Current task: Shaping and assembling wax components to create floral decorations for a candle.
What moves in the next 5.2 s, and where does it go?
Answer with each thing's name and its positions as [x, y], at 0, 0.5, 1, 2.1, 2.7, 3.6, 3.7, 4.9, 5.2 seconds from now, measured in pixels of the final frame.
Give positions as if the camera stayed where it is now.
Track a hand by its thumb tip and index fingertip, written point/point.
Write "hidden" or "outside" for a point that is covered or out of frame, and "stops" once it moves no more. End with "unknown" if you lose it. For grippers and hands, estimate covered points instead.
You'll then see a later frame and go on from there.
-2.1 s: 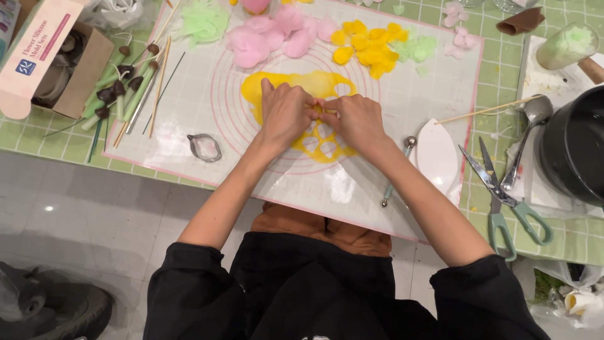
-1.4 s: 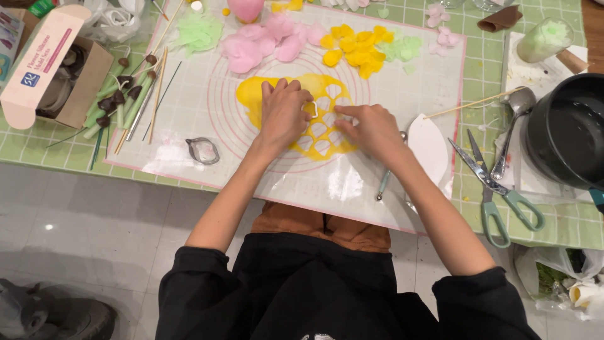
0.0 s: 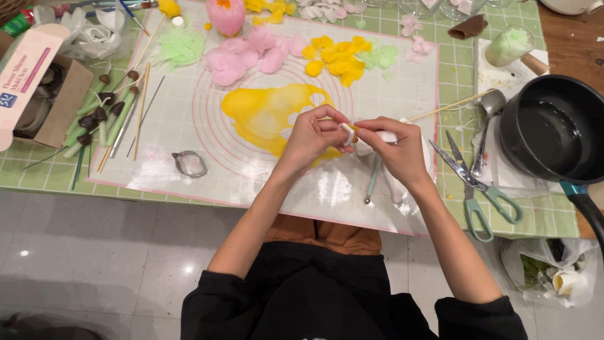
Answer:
small white petal cutter: [347, 135] [348, 180] stops
yellow wax petal: [350, 127] [386, 131] [383, 150] [419, 146] hidden hidden hidden hidden [423, 144]
white petal mold, concave half: [386, 138] [418, 146] [386, 150] [415, 145] [411, 140] [394, 144] [394, 144] [402, 141] [417, 144]
white petal mold, convex half: [363, 148] [363, 148] hidden [372, 149] [404, 145] [394, 141] [393, 140] [398, 141] [389, 139]
left hand: [346, 135]/[347, 126] [351, 169]/[360, 162] [380, 147]/[376, 145] [372, 158]/[380, 140] [404, 163]/[419, 122] [393, 139]/[395, 131] [390, 139]/[394, 132] [400, 127]/[396, 119] [391, 129]/[389, 129]
right hand: [360, 133]/[357, 125] [400, 132]/[393, 133] [402, 139]/[382, 133] [439, 140]/[416, 130] [431, 139]/[406, 127] [400, 140]/[392, 132] [399, 140]/[392, 132] [425, 138]/[403, 122] [441, 141]/[422, 129]

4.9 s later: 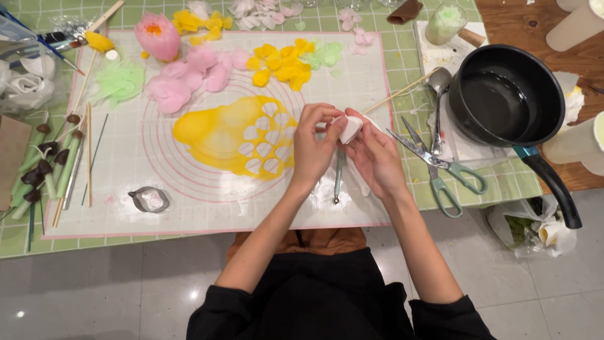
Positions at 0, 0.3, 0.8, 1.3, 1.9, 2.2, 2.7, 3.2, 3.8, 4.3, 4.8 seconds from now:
white petal mold, concave half: [354, 129] [371, 129] [369, 137] [349, 119] [323, 115] stops
white petal mold, convex half: [348, 130] [340, 130] [330, 142] [321, 153] stops
green-handled scissors: [433, 161] [433, 161] [433, 161] [433, 161] [433, 161] [438, 163] [440, 163] [415, 164] [378, 159] [387, 154] [408, 153]
left hand: [343, 118]/[339, 110] [336, 121]/[334, 122] [359, 137]/[360, 124] [304, 80]/[305, 75] [189, 102]/[191, 90] [167, 123]/[170, 113] [174, 124]/[167, 109] [174, 120]/[165, 105] [174, 116]/[157, 100] [266, 116]/[272, 107] [303, 136]/[304, 132]
right hand: [369, 125]/[347, 112] [387, 124]/[369, 115] [382, 134]/[366, 129] [362, 114]/[355, 102] [411, 150]/[417, 132] [452, 191]/[469, 172] [459, 192]/[481, 175] [441, 194]/[446, 174] [404, 186]/[396, 166] [410, 180]/[398, 165] [428, 182]/[415, 165]

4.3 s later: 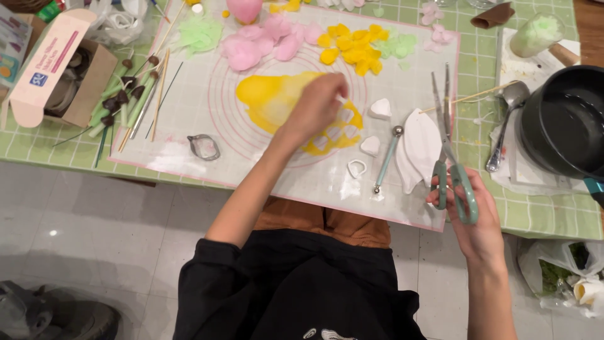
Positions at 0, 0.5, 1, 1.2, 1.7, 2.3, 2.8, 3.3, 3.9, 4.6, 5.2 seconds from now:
green-handled scissors: [447, 151] [469, 156] [464, 155] [461, 156] [459, 153] [458, 153] [424, 164] [385, 135] [350, 118] [409, 130] [491, 180]
yellow wax scrap: hidden hidden hidden hidden hidden hidden [345, 92] [333, 91] [327, 83] [320, 68] [337, 59]
left hand: [328, 96]/[337, 88] [357, 124]/[359, 121] [358, 128]/[375, 120] [354, 126]/[368, 119] [358, 125]/[363, 123] [359, 129]/[362, 119] [345, 94]/[341, 94] [331, 88]/[326, 88] [327, 80]/[323, 81] [317, 49]/[319, 53] [321, 71]/[341, 52]
right hand: [462, 186]/[451, 170] [482, 192]/[470, 174] [478, 190]/[466, 175] [475, 190]/[463, 175] [474, 186]/[461, 174] [473, 188]/[455, 168] [411, 202]/[434, 165] [372, 179]/[400, 125] [364, 151]/[368, 111] [402, 167]/[420, 142] [480, 205]/[508, 191]

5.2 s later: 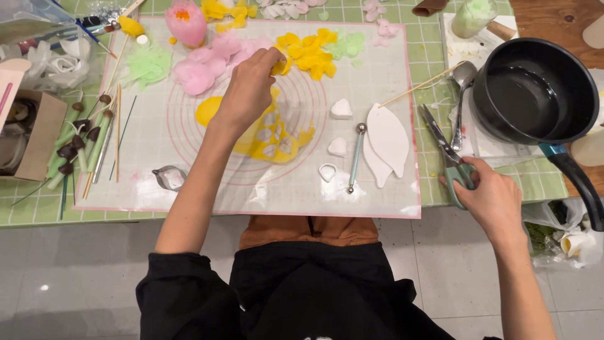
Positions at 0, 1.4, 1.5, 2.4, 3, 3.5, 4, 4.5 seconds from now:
yellow wax scrap: [279, 66] [279, 93] [281, 104] [284, 101] [322, 66] [382, 14] [355, 38] [354, 46]
thin dark floral wire: [123, 137] [123, 137] [123, 137] [119, 119] [199, 96] [298, 66] [307, 66] [307, 68]
left hand: [267, 80]/[281, 59] [269, 98]/[268, 88] [276, 114]/[273, 93] [120, 119]/[107, 107] [276, 64]/[270, 54] [336, 34]/[343, 26] [331, 51]/[334, 49] [332, 55]/[336, 52]
right hand: [445, 182]/[468, 163] [296, 86]/[282, 106] [293, 91]/[280, 106] [290, 107]/[283, 89] [324, 77]/[326, 43] [392, 22]/outside [364, 45]/[360, 21] [363, 50]/[357, 31]

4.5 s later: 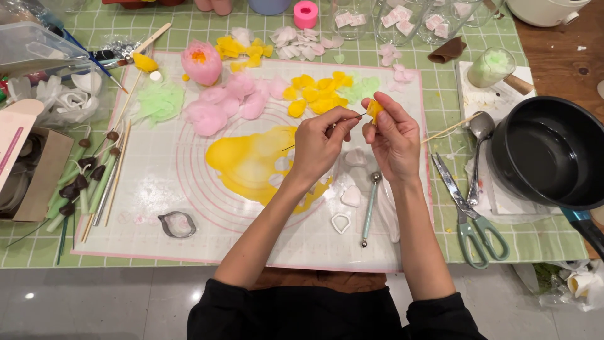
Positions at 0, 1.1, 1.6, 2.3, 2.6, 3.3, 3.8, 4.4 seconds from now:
yellow wax scrap: [375, 110] [369, 118] [367, 110] [370, 120] [376, 119] [377, 177] [380, 187] [377, 196]
thin dark floral wire: [327, 130] [326, 134] [343, 129] [352, 149] [356, 149] hidden hidden hidden
left hand: [353, 120]/[357, 117] [353, 125]/[358, 122] [357, 123]/[363, 122] [362, 132]/[366, 130] [361, 135]/[365, 127] [374, 191]/[381, 160] [379, 210]/[385, 174] [365, 212]/[389, 188]
right hand: [383, 114]/[379, 95] [380, 120]/[371, 105] [373, 117]/[361, 106] [375, 123]/[366, 114] [382, 124]/[373, 118] [382, 176]/[378, 172] [391, 186]/[377, 189] [392, 187]/[371, 182]

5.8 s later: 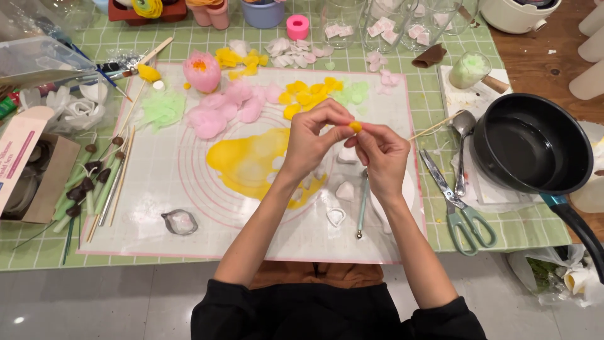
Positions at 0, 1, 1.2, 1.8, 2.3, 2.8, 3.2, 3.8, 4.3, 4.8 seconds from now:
yellow wax scrap: [355, 127] [360, 160] [359, 162] [356, 153] [364, 162] [367, 177] [365, 179] [371, 183] [374, 183] [381, 170]
thin dark floral wire: hidden hidden hidden hidden [378, 195] [378, 208] [380, 209] hidden hidden hidden
left hand: [351, 131]/[351, 126] [352, 169]/[363, 145] [354, 169]/[363, 156] [354, 155]/[358, 147] [355, 162]/[366, 152] [359, 176]/[366, 170] [353, 181]/[369, 170] [360, 182]/[371, 174] [362, 181]/[372, 177] [373, 183]/[378, 155]
right hand: [363, 131]/[358, 123] [372, 159]/[360, 159] [368, 160]/[356, 160] [358, 160]/[352, 155] [370, 162]/[357, 162] [369, 173]/[357, 168] [371, 175]/[356, 181] [372, 182]/[358, 184] [377, 185]/[363, 187] [385, 175]/[377, 169]

